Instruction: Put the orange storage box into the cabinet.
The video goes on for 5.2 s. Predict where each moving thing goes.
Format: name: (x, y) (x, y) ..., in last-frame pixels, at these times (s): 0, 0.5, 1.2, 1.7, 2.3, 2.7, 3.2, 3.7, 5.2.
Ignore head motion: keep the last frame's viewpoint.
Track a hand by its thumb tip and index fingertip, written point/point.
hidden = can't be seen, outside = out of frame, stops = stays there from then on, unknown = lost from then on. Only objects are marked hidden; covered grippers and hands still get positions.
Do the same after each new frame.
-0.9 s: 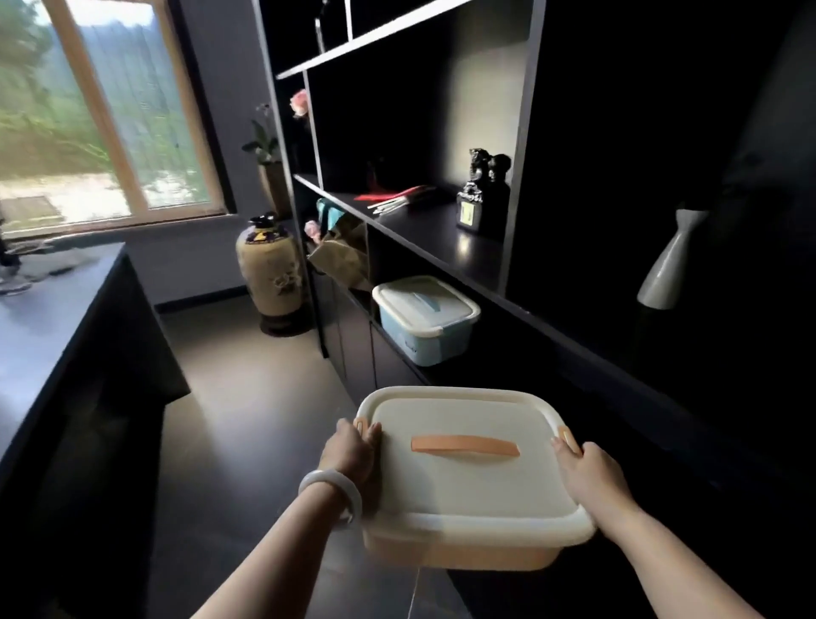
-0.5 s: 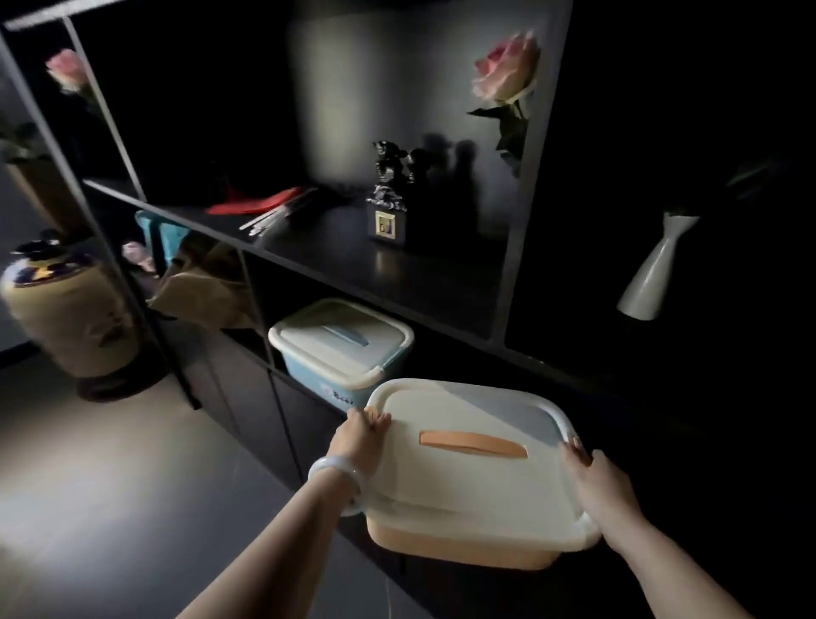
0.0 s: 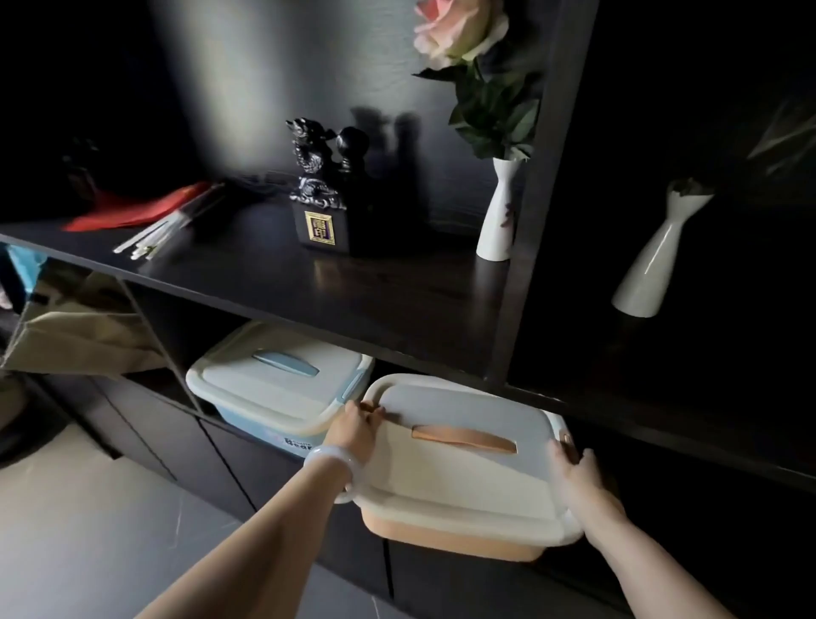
orange storage box with white lid: (462, 463) (464, 458) (455, 453) (446, 446) (441, 441) (443, 439) (444, 435) (446, 438) (435, 437)
left hand: (377, 410)/(367, 421) (372, 412)/(385, 399) (377, 426)/(369, 392) (380, 455)/(368, 414) (372, 448)/(361, 419) (386, 462)/(369, 442) (385, 453)/(379, 436) (386, 459)/(374, 437) (375, 472)/(358, 476)
right hand: (554, 441)/(585, 456) (554, 450)/(579, 468) (546, 474)/(572, 470) (531, 473)/(562, 467) (523, 466)/(551, 461) (516, 453)/(553, 455) (516, 447)/(563, 453) (516, 453)/(564, 457) (505, 472)/(540, 456)

